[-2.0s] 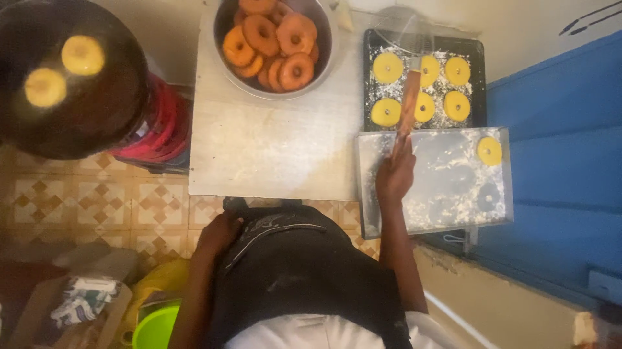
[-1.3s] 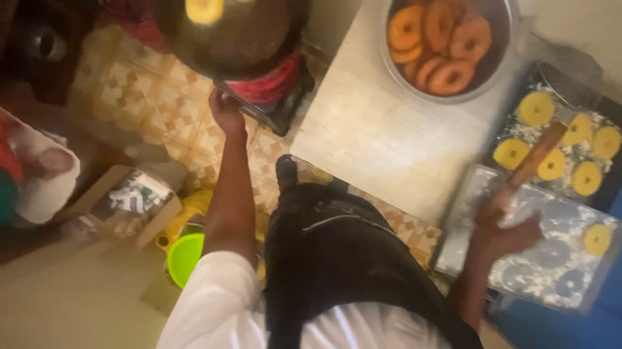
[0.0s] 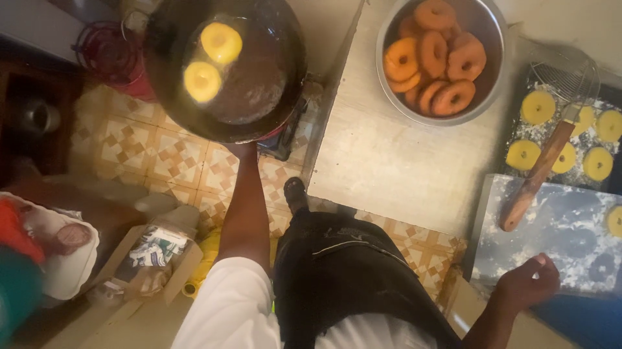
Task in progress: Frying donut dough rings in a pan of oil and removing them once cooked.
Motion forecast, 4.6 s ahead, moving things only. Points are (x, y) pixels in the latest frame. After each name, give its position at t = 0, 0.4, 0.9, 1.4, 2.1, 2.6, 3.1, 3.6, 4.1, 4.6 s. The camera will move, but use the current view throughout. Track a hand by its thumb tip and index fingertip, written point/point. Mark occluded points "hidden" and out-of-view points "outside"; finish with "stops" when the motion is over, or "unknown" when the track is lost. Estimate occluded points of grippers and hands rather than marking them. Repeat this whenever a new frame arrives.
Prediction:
left hand: (232, 117)/(224, 109) (231, 115)/(224, 108) (228, 115)/(221, 108) (225, 115)/(219, 109) (236, 127)/(231, 119) (238, 116)/(233, 109) (240, 116)/(234, 109) (240, 118)/(233, 112) (242, 134)/(233, 131) (280, 217)/(283, 210)
right hand: (543, 263)/(536, 263) (540, 264)/(530, 263) (536, 264)/(533, 261) (535, 264)/(527, 266) (529, 262)/(522, 255) (531, 264)/(520, 261) (530, 262)/(518, 262) (529, 262)/(519, 256) (530, 258)/(520, 253) (570, 254)/(566, 250)

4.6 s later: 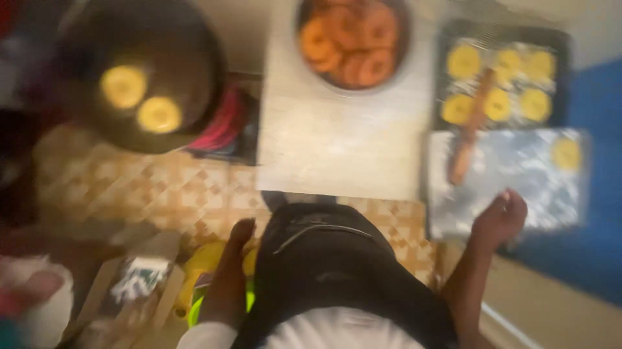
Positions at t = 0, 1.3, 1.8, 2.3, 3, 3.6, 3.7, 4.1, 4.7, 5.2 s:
yellow donut dough ring: (566, 153) (554, 151) (551, 151) (475, 156) hidden hidden hidden (331, 168) (350, 164) (334, 171)
left hand: (252, 220)/(254, 212) (277, 244)/(273, 243) (274, 229)/(271, 221) (355, 211)/(349, 213) (322, 172)/(317, 161) (311, 178)/(313, 169) (311, 177)/(313, 169) (316, 173)/(316, 163) (344, 163)/(337, 149) (320, 168)/(316, 154)
right hand: (510, 194)/(509, 192) (565, 152)/(568, 160) (563, 147)/(572, 146) (477, 168)/(486, 150) (335, 159)/(338, 137) (314, 171)/(311, 144) (315, 170)/(312, 144) (325, 165)/(324, 138) (378, 157)/(382, 141) (332, 174)/(329, 147)

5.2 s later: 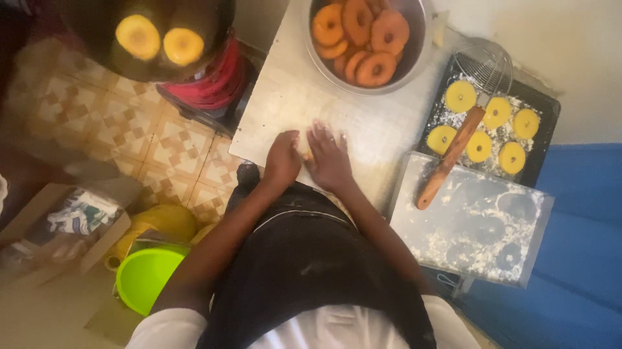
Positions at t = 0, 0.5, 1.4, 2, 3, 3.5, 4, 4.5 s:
yellow donut dough ring: (311, 154) (330, 151) (296, 145) outside (196, 11) stops
yellow donut dough ring: (478, 146) (478, 146) (478, 146) (478, 146) (478, 146) (478, 146) (475, 146) (502, 148)
left hand: (297, 144)/(298, 130) (327, 146)/(317, 135) (282, 143)/(278, 127) (166, 217)/(158, 210) (201, 196)/(202, 191) (280, 180)/(274, 176) (307, 204)/(291, 200) (306, 204)/(290, 202)
right hand: (308, 154)/(313, 127) (352, 147)/(360, 134) (302, 133)/(298, 133) outside (436, 41)/(428, 35) (519, 169)/(519, 171) (472, 149)/(484, 153) (508, 144)/(506, 140)

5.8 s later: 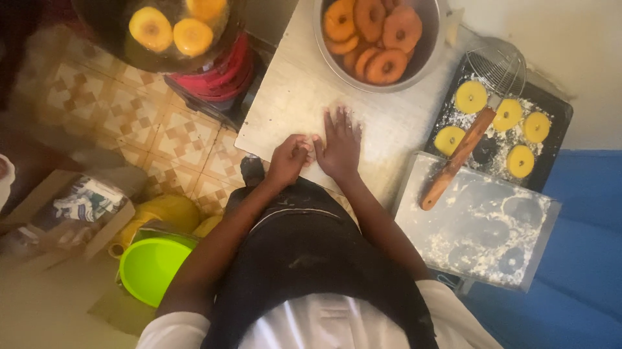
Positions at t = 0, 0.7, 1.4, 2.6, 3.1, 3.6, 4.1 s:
yellow donut dough ring: hidden hidden (341, 151) (286, 150) (173, 13) (171, 11) outside
left hand: (305, 147)/(308, 139) (297, 138)/(300, 134) (330, 149)/(333, 130) (291, 130)/(290, 120) (193, 147)/(205, 144) (158, 215)/(163, 214) (185, 193)/(187, 191)
right hand: (315, 135)/(325, 111) (306, 146)/(309, 116) (376, 141)/(381, 125) (306, 129)/(303, 129) outside/(211, 2) outside outside

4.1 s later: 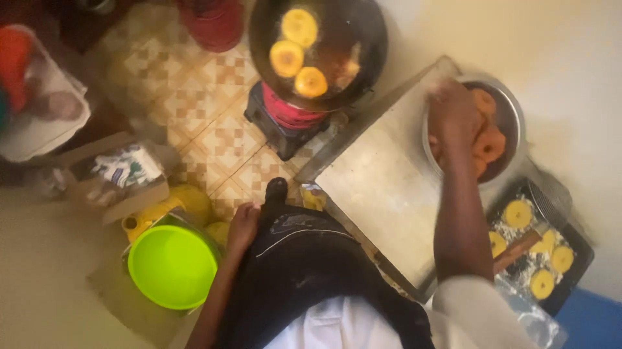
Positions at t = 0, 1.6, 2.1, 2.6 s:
wire skimmer with wooden handle: (523, 244) (487, 169) (365, 96) (337, 102)
right hand: (441, 92)/(443, 97) (450, 251)/(460, 236) (352, 143)/(355, 133) (336, 147)/(338, 139)

